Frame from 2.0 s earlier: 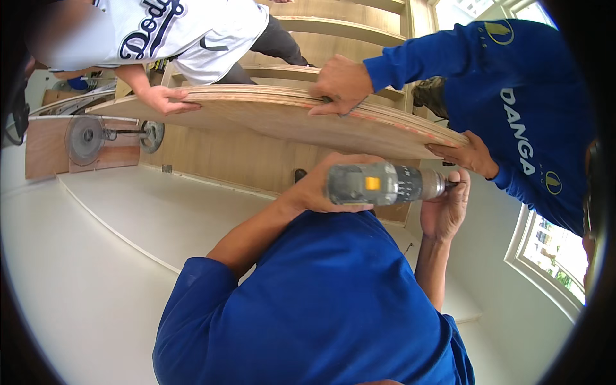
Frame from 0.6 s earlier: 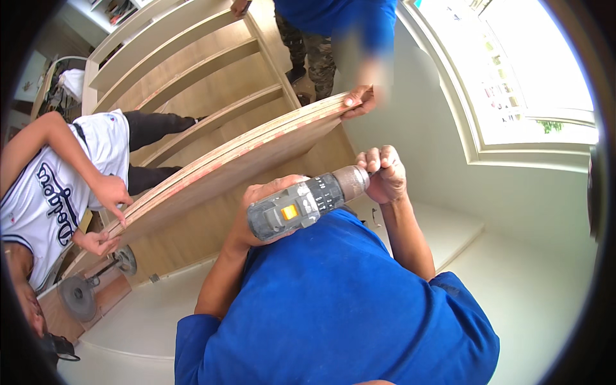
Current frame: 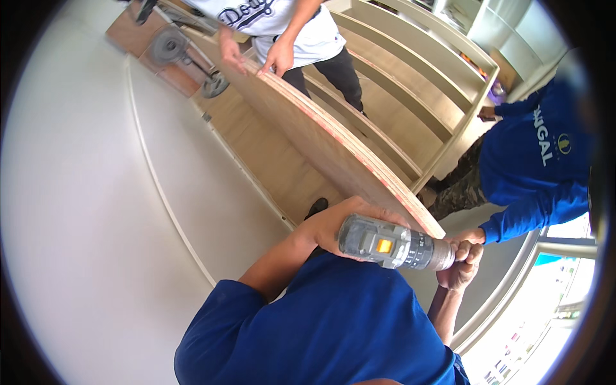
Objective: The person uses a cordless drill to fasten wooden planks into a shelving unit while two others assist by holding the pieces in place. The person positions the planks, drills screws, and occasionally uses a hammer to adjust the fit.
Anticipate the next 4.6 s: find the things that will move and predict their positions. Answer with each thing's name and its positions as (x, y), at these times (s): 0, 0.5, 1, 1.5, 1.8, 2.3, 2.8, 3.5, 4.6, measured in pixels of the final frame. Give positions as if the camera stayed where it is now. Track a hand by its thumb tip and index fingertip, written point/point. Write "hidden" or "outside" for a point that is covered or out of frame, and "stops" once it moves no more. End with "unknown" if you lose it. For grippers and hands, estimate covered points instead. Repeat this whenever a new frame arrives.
gray and yellow cordless drill: (390, 244) (386, 236) (388, 236) (364, 234) (353, 221) (314, 229) (334, 249) (353, 238) (360, 229)
small black screw: hidden hidden hidden (437, 221) (418, 190) (383, 197) (396, 218) hidden hidden
left hand: (369, 263)/(406, 223) (377, 264)/(393, 218) (379, 265)/(396, 222) (366, 259)/(373, 221) (360, 242)/(361, 220) (324, 251)/(317, 216) (345, 280)/(341, 223) (352, 274)/(363, 220) (358, 268)/(367, 217)
right hand: (466, 275)/(468, 263) (473, 232)/(471, 223) (471, 235)/(467, 225) (450, 224)/(443, 216) (428, 191)/(421, 183) (389, 195)/(380, 191) (406, 217)/(396, 210) (435, 205)/(426, 199) (423, 190)/(416, 186)

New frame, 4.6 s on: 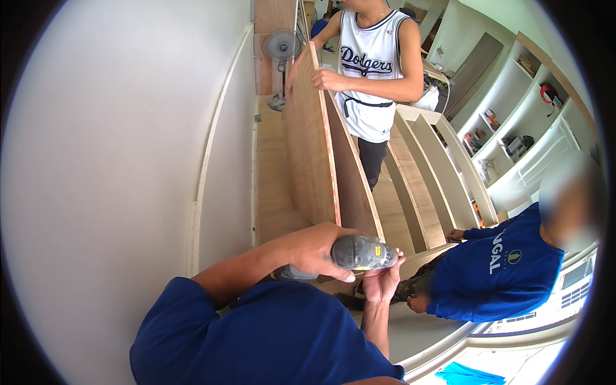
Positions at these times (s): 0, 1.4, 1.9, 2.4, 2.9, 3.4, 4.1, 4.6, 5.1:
right hand: (405, 259)/(402, 254) (410, 270)/(406, 264) (407, 276)/(404, 270) (404, 274)/(399, 267) (402, 269)/(399, 264) (405, 272)/(402, 266) (408, 273)/(405, 267) (404, 280)/(401, 272) (402, 284)/(400, 277)

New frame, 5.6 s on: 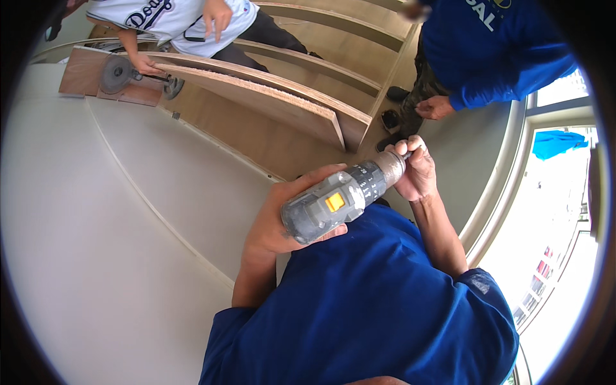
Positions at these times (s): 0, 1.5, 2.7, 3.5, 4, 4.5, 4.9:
gray and yellow cordless drill: (337, 199) (343, 193) (227, 190) (231, 189) (235, 188) (239, 190) (240, 186)
small black screw: (410, 153) (416, 149) (281, 140) (277, 137) (284, 133) (269, 132) (253, 127)
left hand: (350, 233)/(343, 169) (351, 229)/(346, 165) (241, 212)/(235, 179) (250, 208)/(239, 179) (253, 205)/(239, 173) (257, 198)/(243, 175) (257, 187)/(243, 171)
right hand: (423, 154)/(412, 146) (427, 149)/(416, 142) (287, 131)/(278, 133) (284, 127)/(276, 128) (289, 123)/(284, 126) (268, 119)/(264, 123) (250, 113)/(246, 118)

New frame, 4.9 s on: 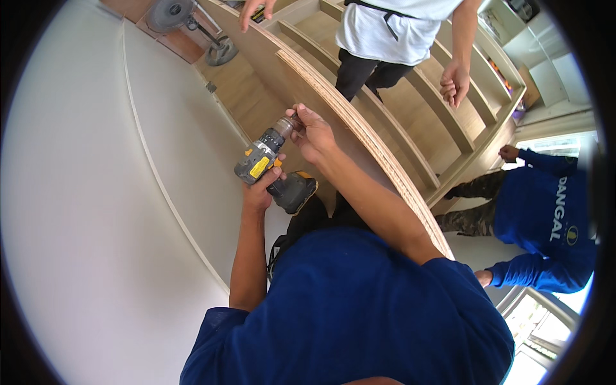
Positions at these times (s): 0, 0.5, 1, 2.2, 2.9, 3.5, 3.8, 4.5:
gray and yellow cordless drill: (263, 162) (265, 157) (266, 158) (247, 155) (240, 153) (231, 148) (230, 144) (222, 140)
small black screw: (297, 117) (302, 113) (307, 119) (281, 116) hidden hidden hidden hidden
shorter plywood panel: (366, 159) (366, 159) (366, 159) (436, 260) (429, 258) (413, 248) (409, 244) (414, 261)
left hand: (277, 169)/(271, 150) (278, 165)/(273, 146) (279, 170)/(277, 150) (257, 162)/(261, 149) (260, 150)/(263, 136) (237, 152)/(241, 140) (234, 148)/(239, 138) (229, 142)/(234, 132)
right hand: (301, 105)/(295, 107) (307, 105)/(300, 105) (315, 112)/(307, 112) (457, 284)/(458, 291) (441, 274)/(446, 270) (436, 271)/(442, 268) (434, 269)/(442, 270) (446, 275)/(450, 280)

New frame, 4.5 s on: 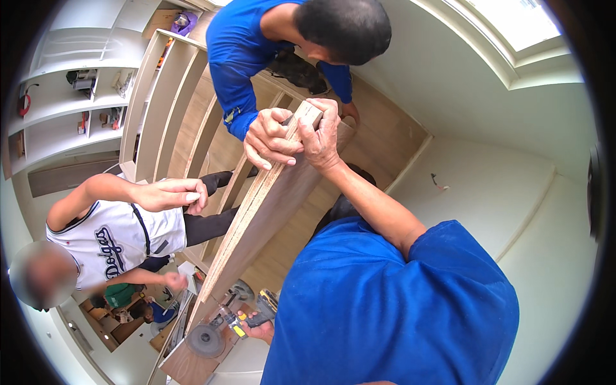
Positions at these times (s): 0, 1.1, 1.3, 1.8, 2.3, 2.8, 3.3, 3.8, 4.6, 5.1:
gray and yellow cordless drill: (241, 322) (247, 311) (248, 304) (255, 302) (247, 304) (238, 317) (235, 314) (237, 314) (252, 311) (246, 310)
shorter plywood panel: (271, 197) (267, 213) (273, 217) (285, 201) (288, 194) (273, 197) (273, 200) (277, 197) (286, 196) (292, 196)
left hand: (241, 319)/(238, 312) (246, 312)/(243, 303) (250, 306)/(245, 297) (256, 302)/(251, 295) (250, 303)/(246, 296) (241, 317)/(237, 311) (240, 319)/(237, 314) (236, 314)/(233, 309) (254, 309)/(249, 301) (252, 311)/(245, 300)
right hand: (298, 122)/(313, 101) (293, 121)/(295, 106) (298, 113)/(298, 105) (338, 85)/(334, 81) (343, 93)/(341, 81) (302, 129)/(306, 102) (302, 131)/(307, 105) (300, 131)/(316, 98) (324, 91)/(323, 84) (337, 81)/(333, 76)

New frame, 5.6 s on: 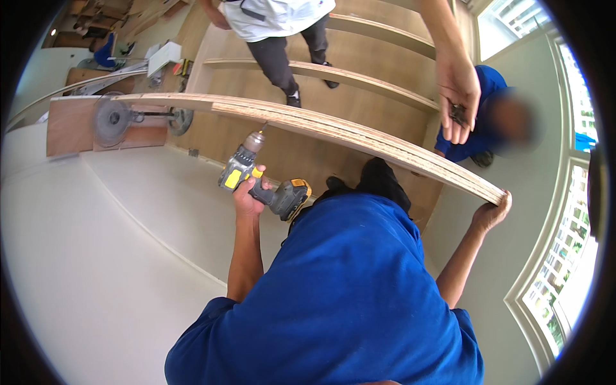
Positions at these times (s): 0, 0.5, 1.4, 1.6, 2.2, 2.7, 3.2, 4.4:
small black screw: hidden hidden (450, 116) (457, 123) (279, 120) (259, 113) (257, 114) (253, 109)
left hand: (250, 180)/(252, 164) (249, 180)/(249, 165) (250, 177)/(250, 161) (251, 180)/(250, 163) (261, 178)/(256, 161) (257, 184)/(250, 162) (258, 183)/(250, 164) (259, 170)/(256, 157)
right hand: (506, 196)/(504, 188) (505, 194)/(504, 186) (455, 131)/(459, 129) (464, 135)/(468, 139) (282, 125)/(280, 117) (261, 103)/(261, 95) (259, 107)/(258, 99) (258, 119)/(261, 120)

